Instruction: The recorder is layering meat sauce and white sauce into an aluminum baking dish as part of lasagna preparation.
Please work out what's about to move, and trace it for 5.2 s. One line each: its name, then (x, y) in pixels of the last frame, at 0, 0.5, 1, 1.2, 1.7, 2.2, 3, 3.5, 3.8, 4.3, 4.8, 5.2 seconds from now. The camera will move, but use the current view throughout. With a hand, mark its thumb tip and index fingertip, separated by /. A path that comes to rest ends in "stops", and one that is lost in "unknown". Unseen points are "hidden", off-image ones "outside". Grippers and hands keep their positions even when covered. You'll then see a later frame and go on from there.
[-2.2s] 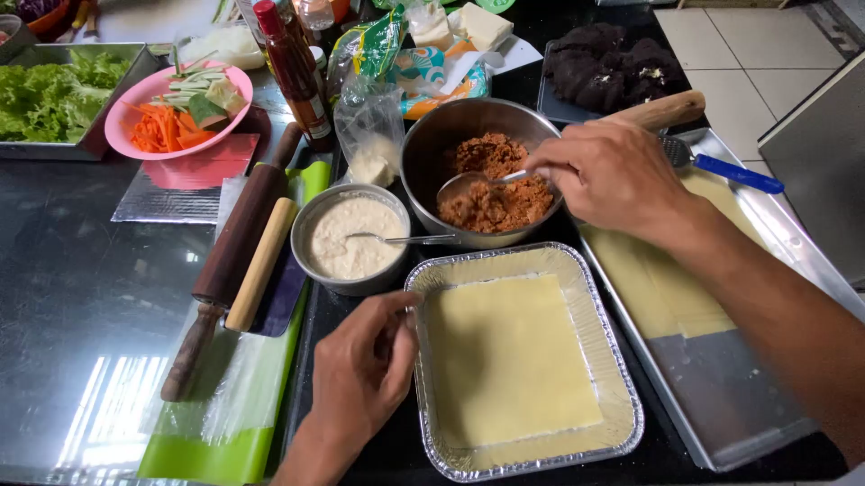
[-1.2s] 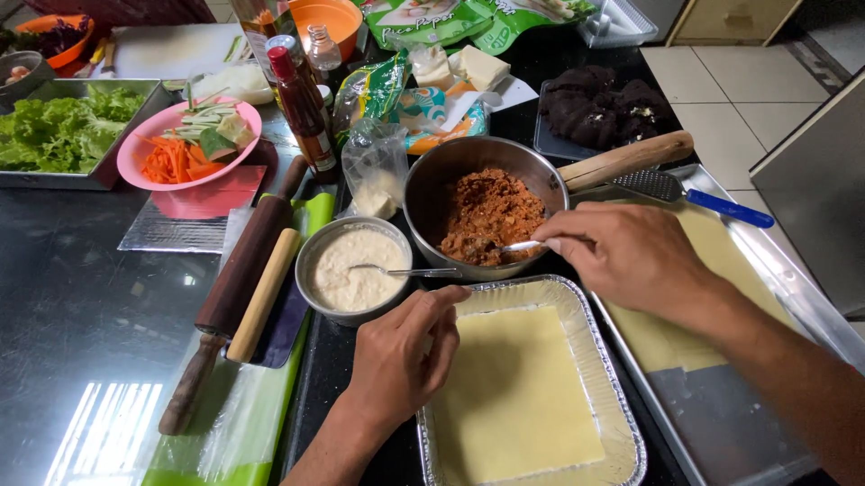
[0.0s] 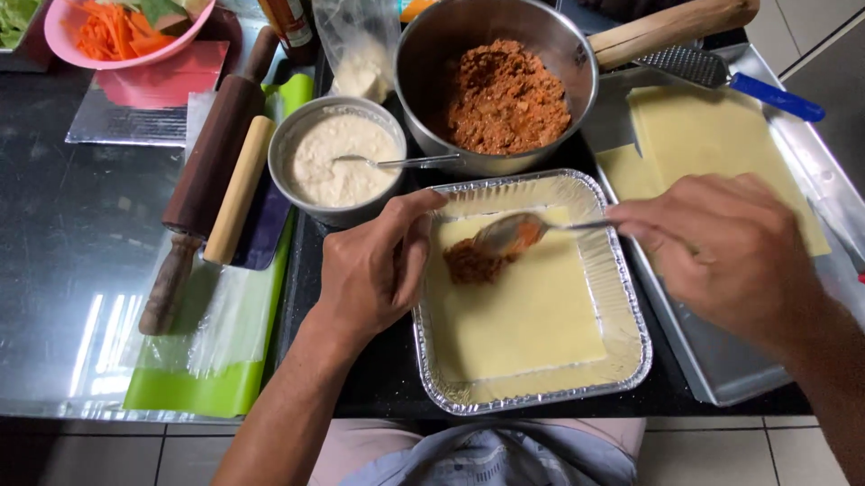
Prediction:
metal tablespoon: (538, 228) (507, 251) (499, 245) (485, 246) (534, 265) (489, 244) (484, 243) (542, 69) (527, 110) (541, 106) (533, 265) (505, 298)
right hand: (628, 233)/(617, 217) (601, 266)/(555, 238) (588, 265)/(545, 233) (569, 256)/(517, 230) (637, 288)/(582, 257) (575, 259)/(525, 230) (574, 249)/(520, 226) (641, 67)/(595, 53) (607, 96)/(571, 88) (602, 95)/(582, 87) (645, 255)/(597, 250) (598, 299)/(551, 277)

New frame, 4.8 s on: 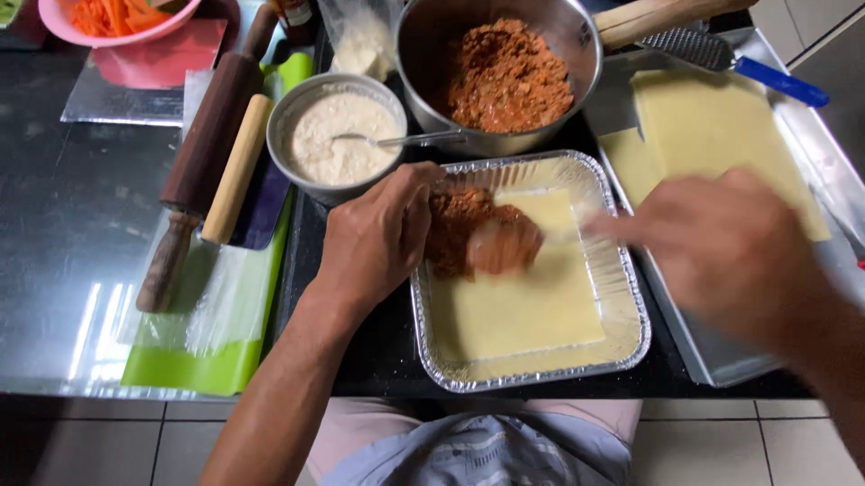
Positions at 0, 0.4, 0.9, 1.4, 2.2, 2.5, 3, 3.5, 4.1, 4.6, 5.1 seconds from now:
metal tablespoon: (538, 239) (508, 273) (493, 254) (499, 283) (503, 291) (494, 275) (530, 283) (504, 294) (534, 234) (551, 218) (493, 205)
left hand: (422, 198)/(435, 172) (420, 197)/(432, 171) (422, 197)/(432, 171) (420, 197)/(432, 173) (408, 239)/(402, 266) (409, 242)/(405, 264) (408, 242)/(407, 258) (412, 240)/(412, 257) (410, 238)/(411, 260) (411, 238)/(411, 262) (410, 246)/(410, 268)
right hand: (651, 229)/(603, 223) (602, 275)/(556, 251) (585, 254)/(535, 230) (596, 275)/(551, 263) (603, 296)/(543, 268) (597, 283)/(542, 250) (639, 278)/(583, 262) (603, 284)/(547, 269) (627, 225)/(579, 213) (653, 213)/(606, 198) (582, 212)/(532, 183)

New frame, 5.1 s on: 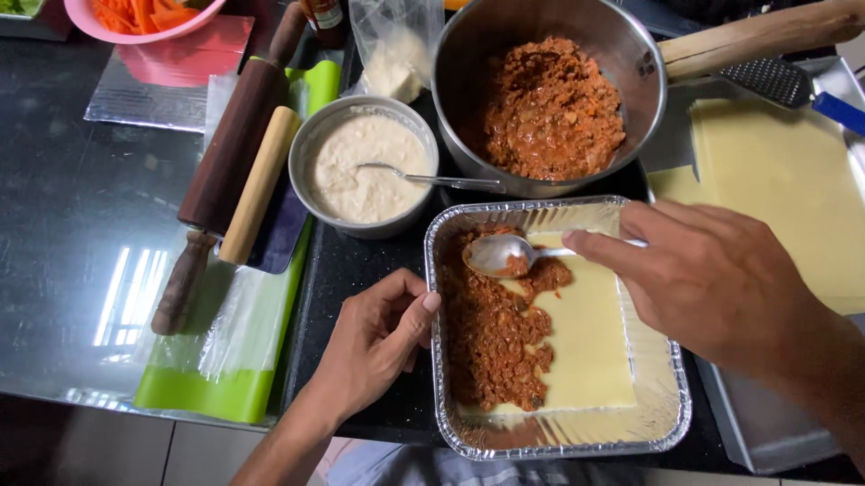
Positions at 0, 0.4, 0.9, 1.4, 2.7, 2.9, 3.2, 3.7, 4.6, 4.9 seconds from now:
metal tablespoon: (526, 254) (511, 258) (583, 264) (634, 37) (629, 150) (603, 275) (615, 319) (609, 326) (580, 74) (576, 122)
square aluminum foil baking dish: (554, 325) (550, 321) (549, 317) (553, 312) (553, 317) (550, 317) (549, 320) (551, 319) (545, 302) (547, 303)
left hand: (433, 296)/(432, 316) (431, 293)/(430, 312) (428, 289)/(427, 310) (431, 285)/(428, 307) (443, 300)/(430, 306) (439, 294)/(428, 300) (436, 293)/(431, 298) (435, 291)/(430, 297) (429, 285)/(427, 289) (430, 285)/(428, 289)
right hand: (627, 273)/(572, 236) (612, 277)/(563, 243) (707, 299)/(641, 254) (790, 31)/(742, 23) (724, 141)/(709, 126) (710, 246)/(699, 234) (702, 296)/(688, 287) (720, 296)/(663, 282) (689, 50)/(644, 35) (668, 97)/(633, 84)

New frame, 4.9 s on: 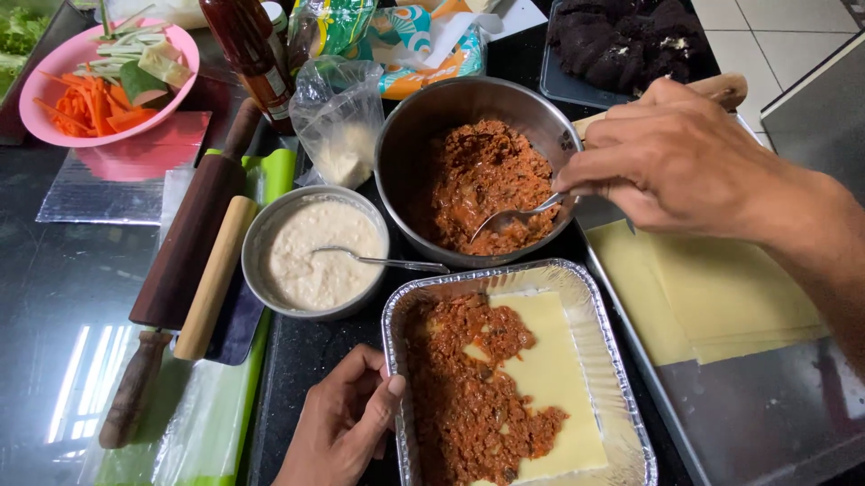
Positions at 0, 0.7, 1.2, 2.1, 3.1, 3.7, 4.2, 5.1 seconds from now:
metal tablespoon: (524, 215) (551, 162) (584, 366) (493, 434) (489, 417) (496, 370) (479, 393) (518, 386)
square aluminum foil baking dish: (516, 389) (517, 404) (505, 407) (504, 413) (506, 410) (509, 412) (507, 410) (511, 404)
left hand: (399, 380)/(398, 381) (400, 386)/(397, 394) (393, 390)/(390, 396) (392, 394)/(387, 400) (393, 391)/(388, 400) (394, 392)/(389, 400) (393, 393)/(390, 401) (396, 386)/(393, 395)
right hand: (601, 193)/(570, 183) (614, 157)/(598, 147) (686, 340)/(649, 343) (579, 402)/(537, 396) (576, 390)/(519, 365) (573, 375)/(543, 347) (572, 393)/(521, 360) (616, 389)/(569, 357)

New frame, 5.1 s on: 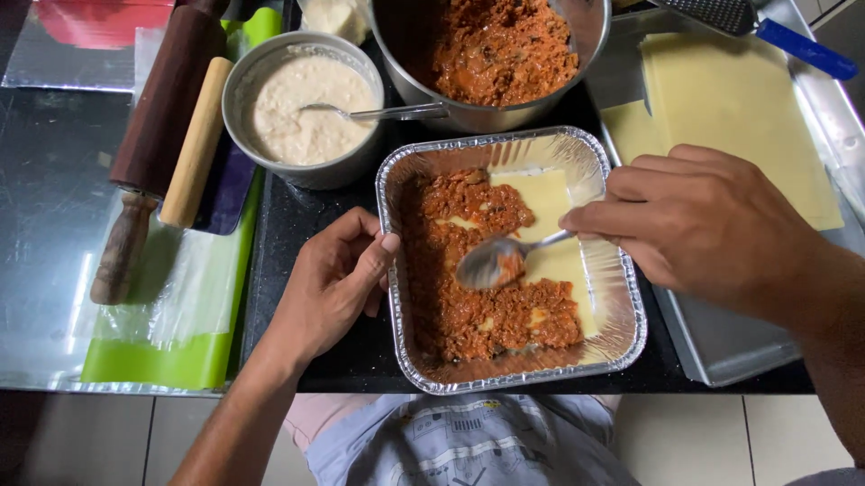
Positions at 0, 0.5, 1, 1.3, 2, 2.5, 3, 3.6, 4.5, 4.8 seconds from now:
metal tablespoon: (518, 251) (554, 272) (596, 280) (568, 287) (572, 239) (556, 262) (531, 294) (571, 174) (529, 43) (533, 72)
square aluminum foil baking dish: (510, 261) (506, 262) (505, 262) (505, 262) (506, 261) (508, 261) (508, 260) (509, 264) (460, 290) (461, 289)
left hand: (394, 239)/(391, 253) (391, 238)/(389, 253) (391, 241)/(392, 254) (392, 239)/(394, 253) (393, 238)/(392, 252) (394, 238)/(391, 254) (391, 237)/(391, 253) (383, 209)/(389, 203) (313, 264)/(316, 258) (360, 212)/(348, 226)
right hand: (618, 251)/(572, 220) (670, 248)/(614, 235) (660, 222)/(641, 219) (630, 225)/(623, 222) (656, 191)/(604, 186) (630, 212)/(588, 225) (618, 255)/(562, 252) (665, 173)/(644, 160) (609, 10)/(592, 12) (607, 37)/(581, 35)

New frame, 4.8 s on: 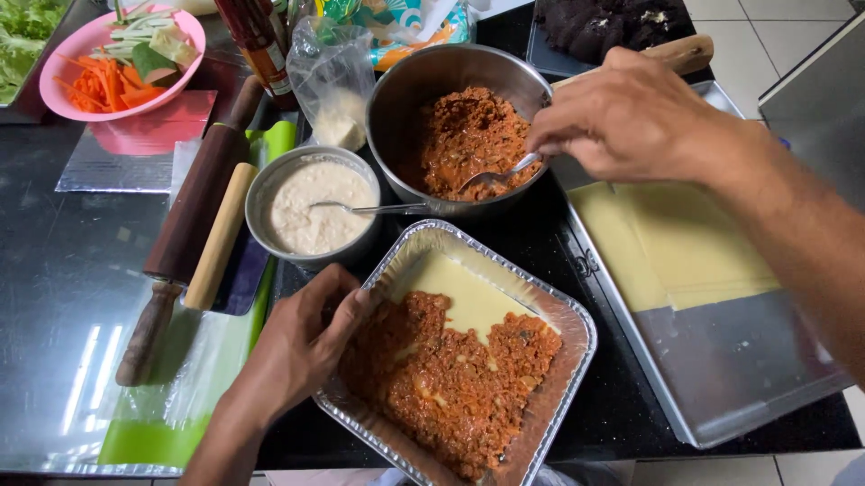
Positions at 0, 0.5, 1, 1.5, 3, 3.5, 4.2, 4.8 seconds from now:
metal tablespoon: (506, 174) (511, 127) (525, 217) (516, 303) (471, 300) (464, 305) (465, 319) (475, 373)
square aluminum foil baking dish: (456, 359) (464, 361) (499, 340) (495, 344) (495, 344) (494, 342) stops
left hand: (365, 294)/(355, 305) (351, 333)/(356, 356) (370, 320)/(383, 339) (376, 322)/(389, 334) (377, 325)/(386, 333) stops
right hand: (560, 148)/(540, 147) (564, 114)/(552, 107) (599, 211)/(582, 203) (596, 319)/(583, 298) (567, 310)/(522, 287) (544, 315)/(501, 284) (549, 324)/(515, 300) (565, 368)/(534, 349)

